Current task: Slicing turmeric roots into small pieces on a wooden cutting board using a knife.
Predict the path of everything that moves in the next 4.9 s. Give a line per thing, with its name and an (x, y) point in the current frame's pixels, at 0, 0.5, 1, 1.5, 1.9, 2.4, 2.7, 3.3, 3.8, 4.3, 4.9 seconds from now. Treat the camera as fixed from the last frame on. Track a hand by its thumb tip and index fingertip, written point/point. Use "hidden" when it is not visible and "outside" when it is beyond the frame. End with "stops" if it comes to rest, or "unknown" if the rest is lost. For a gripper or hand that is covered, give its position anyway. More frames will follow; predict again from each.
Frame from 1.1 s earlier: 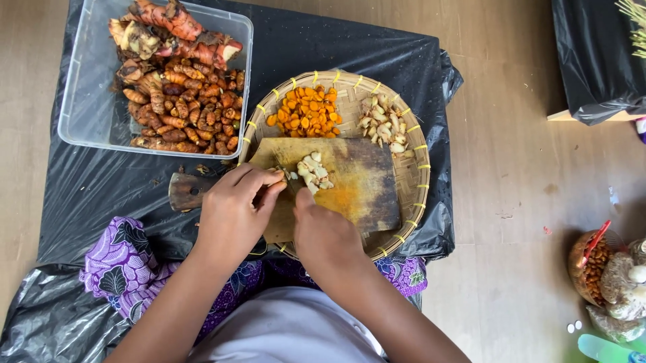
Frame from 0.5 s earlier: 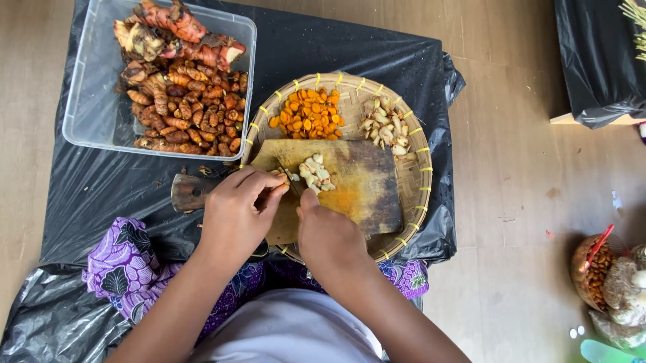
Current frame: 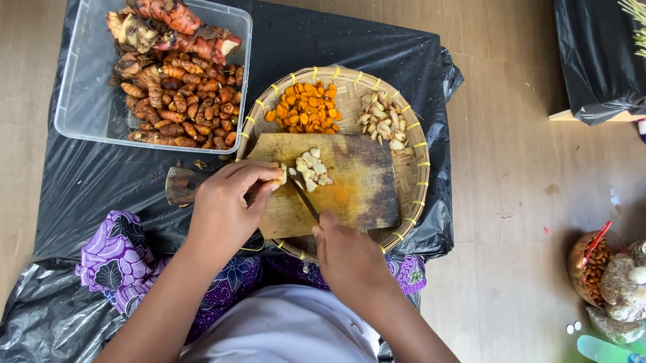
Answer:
small kitchen knife: (306, 201) (302, 192) (297, 186) (305, 199) (298, 201) (287, 176) (293, 193) (293, 183) (295, 189) (290, 182) (304, 207)
left hand: (272, 186)/(275, 176) (269, 187)/(273, 171) (276, 184)/(281, 179) (270, 192)/(273, 183) (268, 197)/(279, 185) (276, 185)/(280, 189) (277, 185)/(278, 189) (275, 181)/(276, 186) (272, 188)/(272, 167) (276, 186)/(271, 168) (268, 194)/(265, 173)
right hand: (319, 233)/(327, 238) (311, 219)/(320, 218) (301, 209)/(310, 214) (318, 232)/(327, 231) (312, 227)/(322, 224) (295, 198)/(300, 199) (300, 215)/(308, 215) (297, 207)/(306, 200) (301, 220)/(312, 222) (295, 207)/(306, 197) (317, 240)/(328, 241)

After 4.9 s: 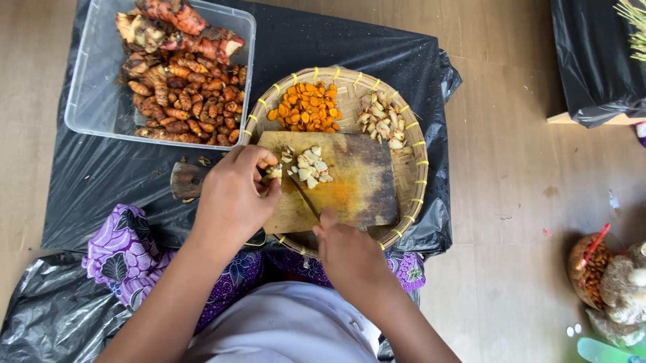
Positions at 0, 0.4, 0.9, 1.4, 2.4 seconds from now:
small kitchen knife: (307, 200) (307, 180) (297, 186) (292, 184) (293, 181)
right hand: (319, 232)/(330, 233) (310, 205)/(322, 203) (305, 216)/(314, 215) (298, 211)/(311, 210) (300, 208)/(313, 204)

